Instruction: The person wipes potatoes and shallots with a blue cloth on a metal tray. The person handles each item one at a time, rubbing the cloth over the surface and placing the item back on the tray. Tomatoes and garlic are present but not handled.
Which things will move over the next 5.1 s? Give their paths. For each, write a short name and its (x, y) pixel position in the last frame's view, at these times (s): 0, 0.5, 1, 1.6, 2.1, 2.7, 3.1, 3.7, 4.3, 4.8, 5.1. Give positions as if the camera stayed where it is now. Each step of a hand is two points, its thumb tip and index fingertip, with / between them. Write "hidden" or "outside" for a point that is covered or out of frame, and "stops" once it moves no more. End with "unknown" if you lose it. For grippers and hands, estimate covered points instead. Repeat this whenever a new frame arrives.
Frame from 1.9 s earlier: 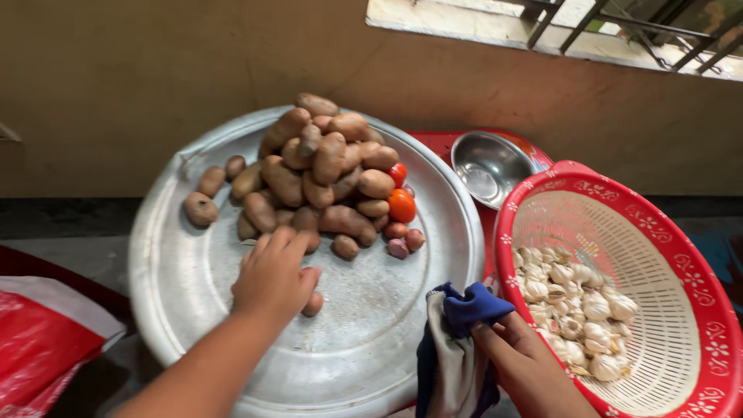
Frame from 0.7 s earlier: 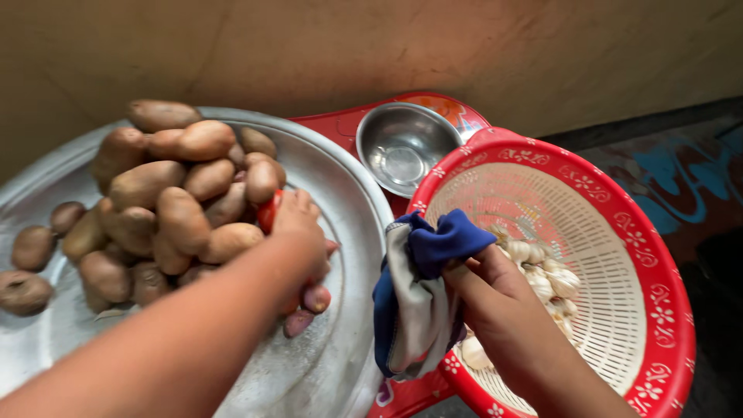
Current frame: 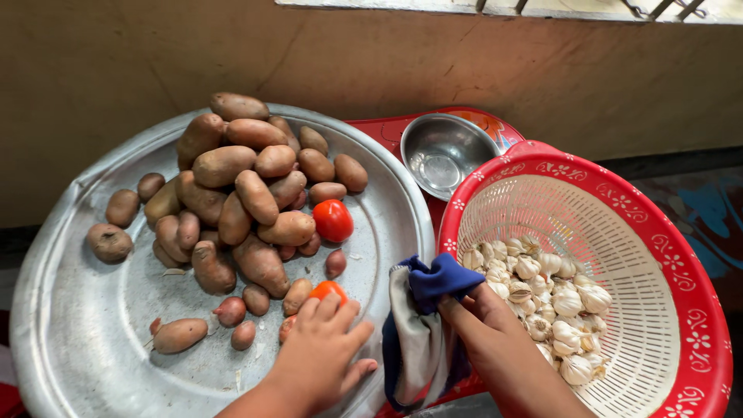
blue and grey cloth: (425, 323) (430, 344) (427, 364) (424, 380) (391, 294) (364, 273) (370, 233) (385, 193) (375, 213) (382, 235) (372, 258)
round pink-red shallot: hidden hidden hidden (318, 353) (344, 274) (303, 201) (289, 182) (302, 163) (283, 203) (282, 214) (291, 304)
oval orange-red tomato: (327, 295) (331, 302) (334, 307) (301, 394) stops
left hand: (374, 368)/(371, 327) (386, 375)/(377, 345) (352, 327)/(341, 301) (335, 368)/(325, 343) (368, 290)/(351, 259) (317, 230)/(287, 186) (313, 219)/(297, 159) (335, 195)/(274, 149) (325, 241)/(269, 175) (322, 258)/(277, 177) (325, 356)/(307, 245)
right hand: (443, 298)/(428, 283) (446, 319)/(438, 308) (445, 348)/(433, 324) (440, 363)/(428, 331) (435, 274)/(416, 248) (395, 247)/(383, 201) (404, 215)/(390, 164) (402, 167)/(378, 140) (403, 187)/(380, 156) (399, 228)/(392, 187) (389, 242)/(377, 217)

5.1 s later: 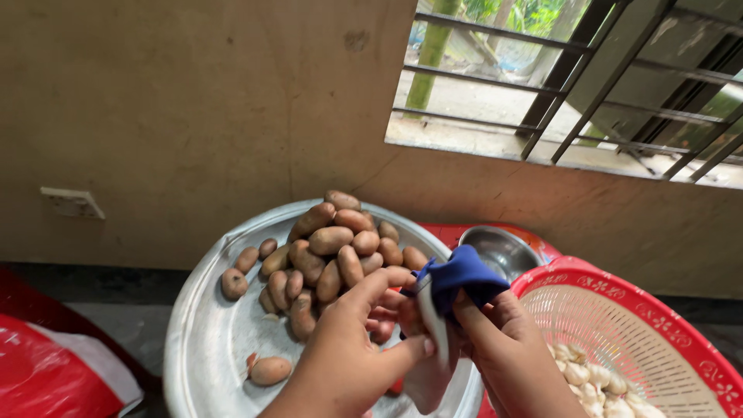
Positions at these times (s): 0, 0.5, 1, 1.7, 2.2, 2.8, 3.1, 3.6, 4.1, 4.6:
blue and grey cloth: (447, 308) (413, 338) (423, 325) (402, 329) (396, 338) (409, 332) (410, 341) (414, 331) (408, 327) (412, 289)
round pink-red shallot: (411, 316) (369, 331) (374, 318) (359, 348) (353, 346) (365, 348) (368, 319) (358, 319) (347, 313) (376, 261)
left hand: (431, 350)/(422, 283) (384, 358)/(373, 324) (395, 341)/(385, 313) (368, 376)/(364, 339) (362, 368)/(361, 342) (373, 373)/(364, 354) (381, 340)/(376, 318) (371, 340)/(362, 301) (360, 355)/(360, 319) (388, 281)/(372, 261)
right hand: (462, 295)/(450, 281) (429, 330)/(419, 317) (440, 316)/(428, 301) (412, 318)/(404, 295) (409, 325)/(400, 302) (421, 325)/(411, 306) (425, 327)/(408, 317) (420, 330)/(416, 307) (420, 332)/(418, 305) (420, 280)/(415, 268)

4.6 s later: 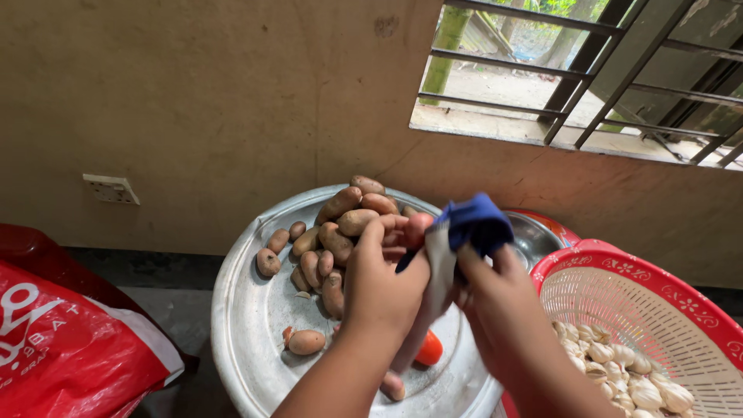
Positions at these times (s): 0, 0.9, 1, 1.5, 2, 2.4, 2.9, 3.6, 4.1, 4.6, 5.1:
blue and grey cloth: (453, 255) (423, 313) (423, 313) (431, 289) (440, 260) (431, 263) (430, 282) (466, 316) (472, 339) (465, 354) (459, 366)
round pink-red shallot: (419, 229) (370, 245) (370, 244) (368, 264) (366, 271) (371, 265) (371, 268) (359, 313) (372, 332) (349, 311) (346, 315)
oval orange-red tomato: (426, 348) (426, 348) (426, 348) (426, 348) (426, 348) (426, 348) (443, 260) (447, 265) (451, 268) (428, 277) (428, 277)
large tan potato: (393, 261) (393, 261) (393, 261) (393, 261) (393, 261) (396, 264) (393, 274) (386, 302) stops
left hand: (432, 247)/(414, 229) (384, 250)/(364, 243) (383, 250)/(365, 243) (381, 268)/(363, 263) (379, 274)/(362, 271) (383, 268)/(367, 265) (383, 269)/(368, 268) (368, 310)/(360, 318) (377, 335)/(362, 332) (358, 319)/(344, 315) (355, 318)/(348, 312)
right hand: (462, 247)/(454, 237) (419, 276)/(407, 273) (417, 272)/(404, 266) (408, 248)/(398, 241) (415, 243)/(399, 234) (401, 260)/(381, 257) (399, 277)/(384, 268) (450, 294)/(434, 283) (457, 313)/(440, 276) (444, 331)/(425, 312) (444, 341)/(422, 318)

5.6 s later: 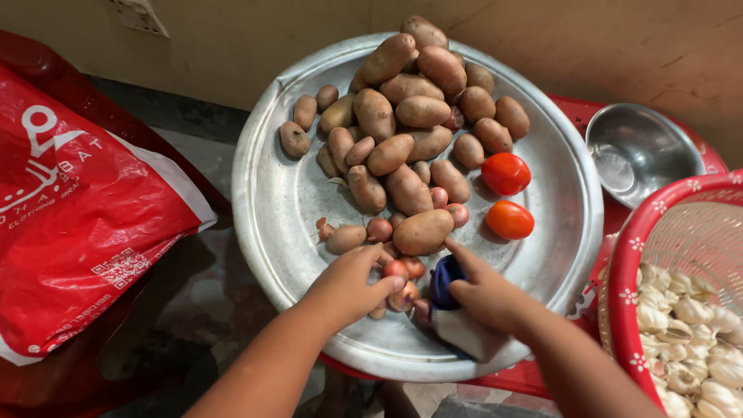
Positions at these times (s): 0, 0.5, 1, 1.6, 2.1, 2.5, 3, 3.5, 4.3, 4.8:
blue and grey cloth: (460, 313) (444, 314) (443, 312) (441, 315) (464, 248) (467, 247) (474, 225) (494, 238) (493, 262) (494, 261)
round pink-red shallot: (395, 272) (372, 265) (378, 268) (400, 305) (429, 249) (433, 221) (440, 239) (449, 224) (438, 238) (443, 233)
large tan potato: (423, 231) (423, 231) (423, 231) (404, 239) hidden hidden hidden hidden hidden hidden
knobby brown potato: (366, 189) (366, 189) (368, 188) (352, 194) stops
left hand: (398, 284)/(390, 274) (376, 281)/(371, 257) (378, 290)/(373, 257) (396, 327)/(401, 300) (432, 268)/(434, 235) (448, 247)/(442, 199) (459, 272)/(438, 210) (472, 257)/(455, 207) (455, 248)/(446, 224) (457, 247)/(451, 217)
right hand: (460, 285)/(449, 236) (439, 292)/(429, 249) (433, 286)/(415, 257) (443, 294)/(416, 264) (472, 241)/(473, 215) (477, 238)/(468, 214) (481, 223)/(478, 196) (501, 239)/(493, 221) (511, 254)/(495, 240) (499, 246)/(464, 230)

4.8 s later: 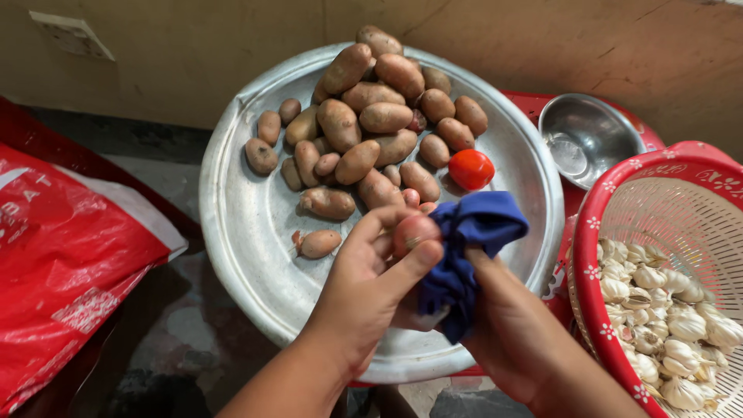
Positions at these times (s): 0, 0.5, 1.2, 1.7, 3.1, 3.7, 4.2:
blue and grey cloth: (467, 255) (475, 255) (428, 257) (480, 227) (491, 221) (486, 231) (514, 210)
round pink-red shallot: (416, 235) (424, 244) (391, 231) (438, 194) (454, 239) (435, 228) (472, 215)
left hand: (429, 247)/(422, 218) (438, 267)/(423, 238) (399, 223)/(389, 229) (455, 198)/(433, 176) (473, 252)/(457, 227) (447, 235)/(439, 232) (479, 231)/(473, 197)
right hand: (469, 240)/(436, 229) (470, 257)/(452, 237) (432, 264)/(426, 232) (475, 226)/(462, 203) (489, 225)/(476, 208) (482, 239)/(469, 220) (512, 217)/(496, 199)

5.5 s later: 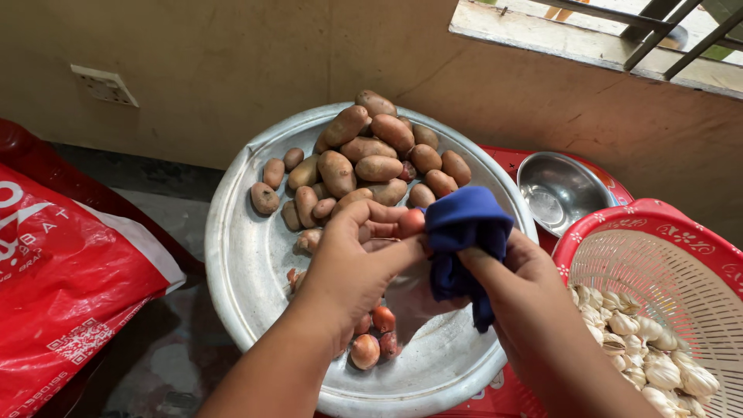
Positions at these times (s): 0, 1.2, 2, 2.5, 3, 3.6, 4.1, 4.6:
blue and grey cloth: (464, 242) (461, 233) (411, 275) (428, 276) (422, 275) (410, 247) (433, 249) (464, 249)
round pink-red shallot: (412, 223) (414, 234) (377, 264) (391, 269) (385, 255) (393, 258) (414, 259) (430, 254)
left hand: (431, 238)/(410, 221) (425, 246)/(413, 227) (384, 289)/(382, 258) (406, 285)/(401, 260) (389, 258)/(389, 255) (406, 268)/(394, 254) (419, 269)/(406, 252) (436, 275)/(423, 252)
right hand: (468, 247)/(453, 238) (455, 231)/(443, 202) (415, 277)/(406, 249) (434, 280)/(426, 256) (427, 278)/(421, 252) (414, 245)/(400, 234) (436, 247)/(423, 240) (464, 244)/(458, 226)

